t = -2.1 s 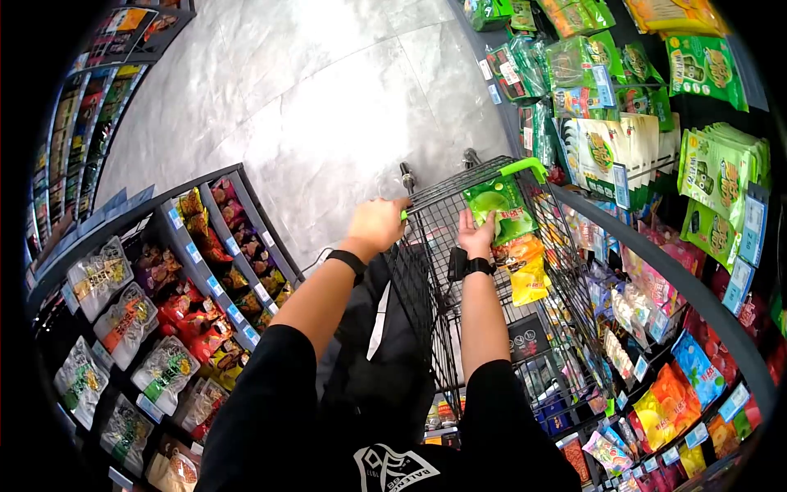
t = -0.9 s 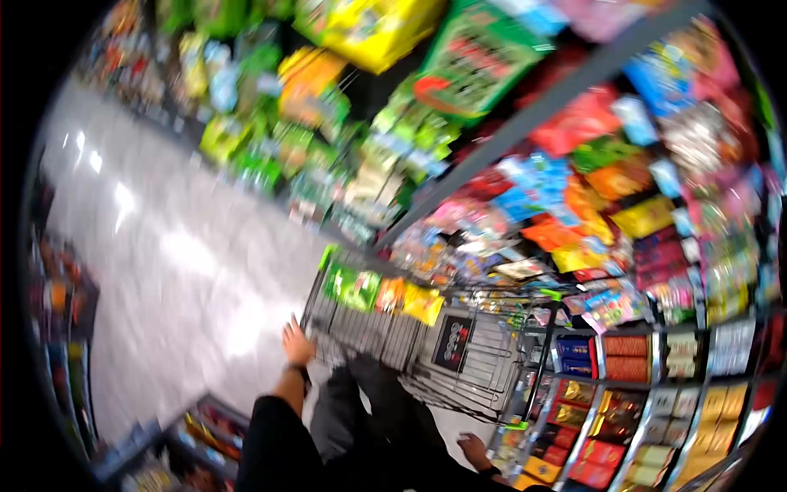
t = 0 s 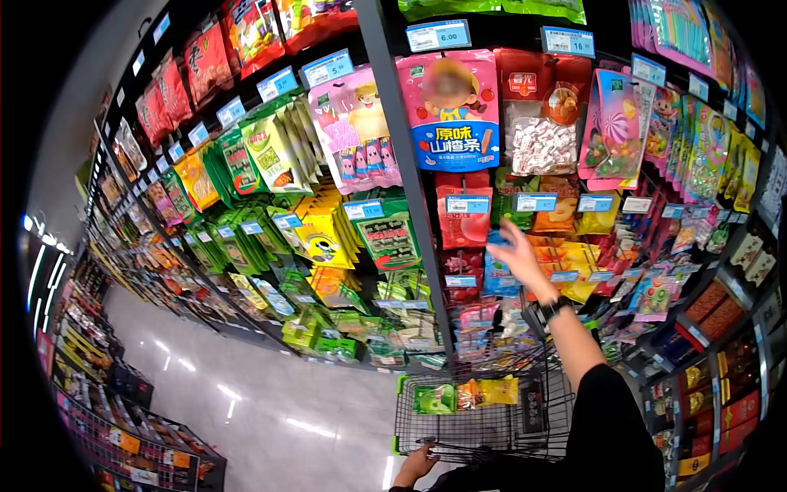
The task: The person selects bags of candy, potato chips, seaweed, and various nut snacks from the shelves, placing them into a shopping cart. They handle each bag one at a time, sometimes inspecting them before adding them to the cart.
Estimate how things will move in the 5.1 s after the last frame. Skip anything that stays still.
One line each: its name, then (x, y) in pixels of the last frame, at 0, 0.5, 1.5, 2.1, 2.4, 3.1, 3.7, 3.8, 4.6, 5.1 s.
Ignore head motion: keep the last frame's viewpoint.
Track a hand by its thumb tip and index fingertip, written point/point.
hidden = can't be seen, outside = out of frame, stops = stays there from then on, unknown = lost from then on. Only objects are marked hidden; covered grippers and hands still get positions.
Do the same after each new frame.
red peach candy bags: (464, 212) (461, 215) (457, 342) (461, 408) (462, 414) (492, 404) (491, 413) stops
left hand: (440, 454)/(432, 444) (430, 467)/(420, 458) (428, 427)/(421, 416) (442, 415)/(443, 404) (447, 409)/(450, 401) (452, 452)/(446, 434) outside outside (375, 480)/(372, 471) (348, 477)/(344, 467)
right hand: (490, 243)/(502, 216) (470, 214)/(482, 204) (477, 322)/(474, 308) (481, 388)/(479, 383) (482, 396)/(483, 391) (497, 399)/(494, 400) (492, 408)/(489, 416) (496, 409)/(490, 417) (475, 455)/(482, 450) (526, 454)/(534, 453)

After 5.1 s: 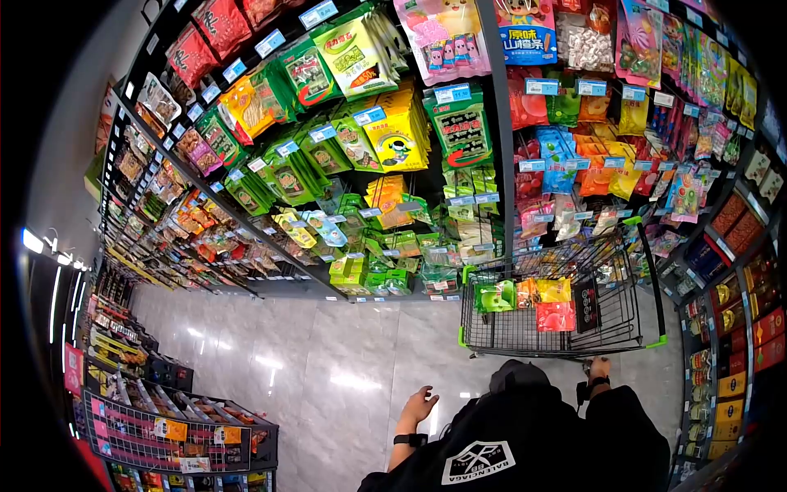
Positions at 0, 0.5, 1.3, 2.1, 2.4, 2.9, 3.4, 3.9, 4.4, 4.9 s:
dark green seaweed pack: (461, 125) (461, 125) (461, 125) (450, 131) (436, 147) (444, 219) (517, 275) (558, 271) (558, 271) hidden
dark green seaweed pack: hidden hidden hidden hidden hidden (411, 171) (473, 230) (493, 258) (515, 253) (555, 293)
left hand: (438, 394)/(430, 385) (447, 355)/(442, 346) (451, 153)/(434, 134) (453, 141)/(445, 135) (435, 146)/(436, 137) (444, 228)/(447, 216) (440, 261)/(437, 253) (447, 289)/(443, 282) (470, 285)/(469, 281) (459, 319)/(459, 309)
right hand: (595, 353)/(601, 353) (563, 344)/(558, 349) (528, 351)/(531, 353) (486, 376)/(496, 376) (492, 335)/(504, 334) (454, 245)/(473, 235) (519, 290)/(524, 290) (530, 319)/(529, 326) (482, 304)/(478, 295) (532, 314)/(538, 329)

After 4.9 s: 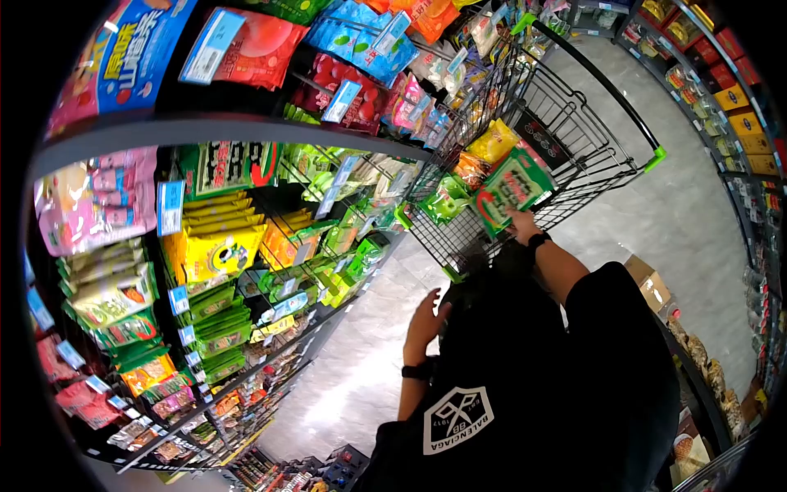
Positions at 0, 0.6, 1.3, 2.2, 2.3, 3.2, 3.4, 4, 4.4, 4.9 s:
yellow cartoon seaweed bag: (219, 251) (219, 251) (219, 251) (219, 251) (219, 251) (230, 257) (229, 284) (234, 285) (239, 302) (286, 303)
yellow cartoon seaweed bag: hidden hidden hidden hidden hidden hidden (251, 251) (274, 249) (288, 249) (308, 247)
left hand: (449, 302)/(439, 286) (451, 323)/(447, 317) (429, 309)/(428, 303) (237, 288)/(216, 284) (234, 275)/(211, 274) (229, 279)/(224, 265) (219, 308)/(216, 287) (222, 317)/(214, 295) (229, 333)/(223, 311) (277, 340)/(273, 319)
right hand: (504, 204)/(521, 205) (506, 190)/(525, 193) (495, 194)/(515, 203) (384, 293)/(386, 280) (381, 294)/(383, 279) (363, 298)/(366, 280) (320, 319)/(321, 298) (248, 309)/(256, 272) (243, 324)/(248, 308) (297, 328)/(299, 308)

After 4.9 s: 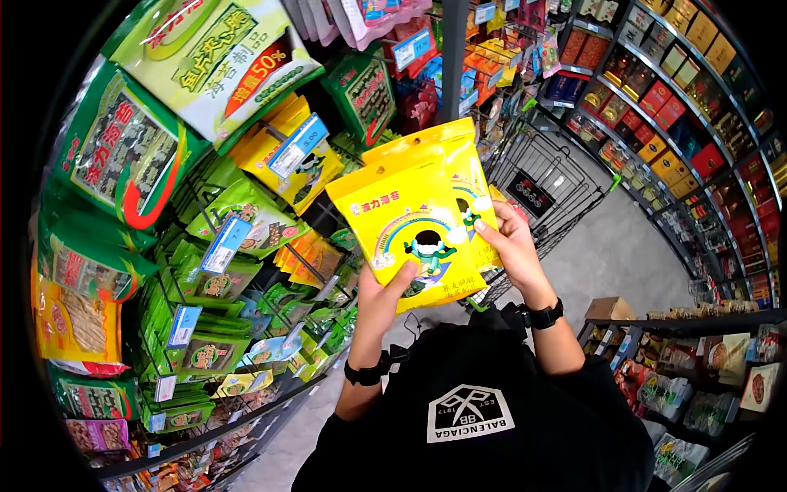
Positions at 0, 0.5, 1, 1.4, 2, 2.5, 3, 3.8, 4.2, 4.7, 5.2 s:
yellow cartoon seaweed bag: (412, 236) (417, 218) (471, 251) (490, 250) (474, 276) stops
yellow cartoon seaweed bag: (453, 178) (520, 203) (505, 224) (499, 231) (490, 255) stops
lime green and white seaweed bag: (252, 221) (252, 221) (252, 221) (252, 221) (252, 221) (252, 221) (252, 221) (245, 212) (248, 209) (270, 242) (378, 316)
left hand: (416, 264)/(407, 241) (407, 232)/(406, 222) (459, 255)/(453, 251) (474, 321)/(460, 315) (466, 342)/(458, 338) (413, 343)/(405, 334) (313, 302)/(302, 292) (265, 227)/(213, 242) (265, 232)/(240, 242) (271, 265)/(260, 251) (386, 352)/(364, 320)
right hand: (476, 222)/(472, 206) (546, 220)/(538, 212) (492, 249)/(482, 245) (493, 249)/(497, 250) (490, 273)/(495, 275) (487, 307)/(489, 304) (483, 332)/(484, 325) (507, 347)/(507, 344) (507, 351)/(506, 347) (508, 341)/(507, 337) (464, 326)/(453, 306)

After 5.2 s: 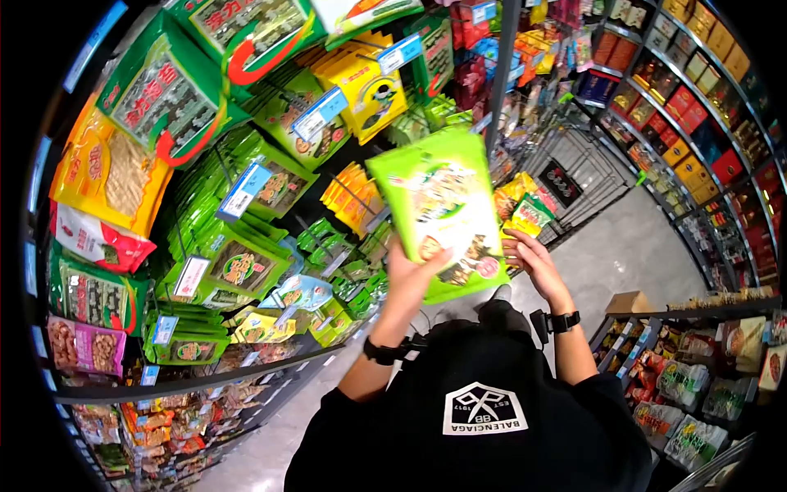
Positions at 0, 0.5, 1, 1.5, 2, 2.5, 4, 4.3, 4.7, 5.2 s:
lime green and white seaweed bag: (443, 218) (477, 263) (555, 212) (559, 220) (557, 216) (527, 278) stops
left hand: (451, 247)/(429, 219) (470, 283)/(460, 260) (496, 281)/(484, 271) (500, 285)/(488, 282) (501, 270)/(497, 266) (496, 275)/(490, 271) (284, 211)/(244, 215) (294, 199)/(255, 202) (281, 191)/(242, 207) (293, 194)/(278, 183)
right hand: (519, 242)/(506, 229) (489, 267)/(484, 243) (558, 209)/(561, 208) (564, 217)/(569, 220) (565, 216)/(576, 220) (524, 268)/(523, 263) (500, 362)/(506, 354) (503, 363)/(508, 355) (509, 367)/(514, 360) (510, 369)/(513, 365)

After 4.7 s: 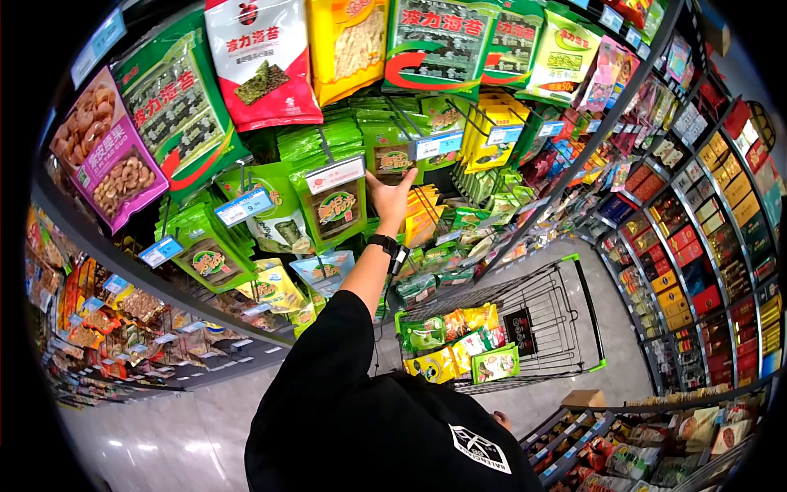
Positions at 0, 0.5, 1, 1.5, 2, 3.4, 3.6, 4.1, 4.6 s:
yellow cartoon seaweed bag: (430, 368) (430, 368) (430, 368) hidden hidden (444, 370) (449, 359) (445, 351) (445, 351)
yellow cartoon seaweed bag: (457, 358) (457, 358) (457, 358) hidden hidden hidden (471, 345) stops
green seaweed snack bags: (393, 153) (415, 165) (420, 202) (476, 342) (480, 350) (492, 357) (491, 357) (500, 359) (494, 361)
left hand: (417, 168)/(359, 162) (425, 177)/(410, 162) (420, 211)/(423, 204) (473, 358)/(474, 336) (444, 359)/(448, 340) (463, 347)/(469, 344) (464, 336)/(470, 336) (499, 353)/(500, 345) (492, 357)/(492, 350)
right hand: (492, 410)/(495, 407) (491, 414)/(492, 411) (510, 364)/(517, 355) (494, 342)/(494, 326) (498, 349)/(501, 346) (514, 352)/(517, 344) (511, 353)/(511, 347) (519, 351)/(524, 345) (525, 373)/(528, 369)

